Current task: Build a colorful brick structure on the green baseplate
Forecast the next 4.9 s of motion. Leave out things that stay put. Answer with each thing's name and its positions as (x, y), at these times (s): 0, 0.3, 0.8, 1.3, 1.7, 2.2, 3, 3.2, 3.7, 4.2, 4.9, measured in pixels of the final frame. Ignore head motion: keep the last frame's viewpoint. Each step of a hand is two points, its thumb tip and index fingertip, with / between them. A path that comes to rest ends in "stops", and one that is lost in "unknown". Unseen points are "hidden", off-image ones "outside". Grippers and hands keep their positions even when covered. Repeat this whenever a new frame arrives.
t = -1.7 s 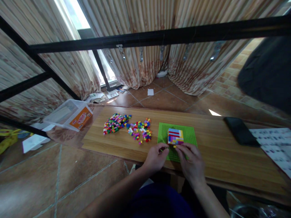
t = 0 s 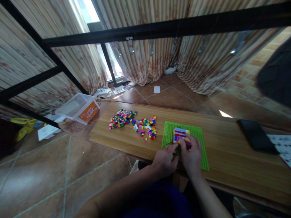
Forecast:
small red brick: hidden hidden hidden hidden hidden hidden hidden hidden (152, 143) (151, 146) (176, 143)
left hand: (177, 157)/(178, 144) (163, 154)/(166, 147) (148, 142)/(151, 141) (151, 139)/(152, 138) (151, 139)/(151, 136) (150, 140)/(151, 135) (167, 152)/(165, 152) (168, 153)/(164, 154) (152, 142)/(152, 141) (153, 146)/(151, 144) (175, 144)/(175, 144)
right hand: (182, 139)/(184, 134) (187, 140)/(189, 135) (197, 149)/(196, 144) (195, 153)/(194, 148) (195, 155)/(194, 150) (196, 156)/(194, 152) (166, 154)/(164, 152) (166, 155)/(163, 154) (161, 147)/(159, 147) (157, 146)/(155, 146) (188, 162)/(187, 160)

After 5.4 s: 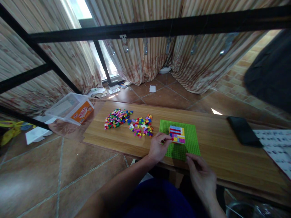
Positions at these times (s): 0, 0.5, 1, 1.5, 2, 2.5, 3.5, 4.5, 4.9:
left hand: (171, 140)/(173, 141) (171, 140)/(173, 141) (170, 139)/(171, 138) (172, 138)/(171, 137) (162, 135)/(162, 136) (129, 139)/(132, 139) (133, 138)/(132, 132) (142, 131)/(139, 123) (137, 127)/(131, 121)
right hand: (188, 158)/(186, 156) (177, 138)/(187, 132) (175, 137)/(184, 131) (174, 137)/(183, 131) (189, 139)/(195, 129) (164, 141)/(171, 127) (165, 141)/(171, 128) (149, 120)/(149, 114) (142, 126)/(141, 121)

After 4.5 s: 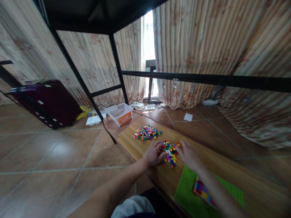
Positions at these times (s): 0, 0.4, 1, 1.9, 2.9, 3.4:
left hand: (166, 154)/(165, 146) (163, 148)/(158, 140) (161, 147)/(159, 142) (161, 148)/(162, 153) (163, 158)/(165, 165) (157, 147)/(158, 152)
right hand: (177, 147)/(178, 141) (168, 150)/(168, 144) (158, 135)/(155, 131) (161, 153)/(162, 145) unknown

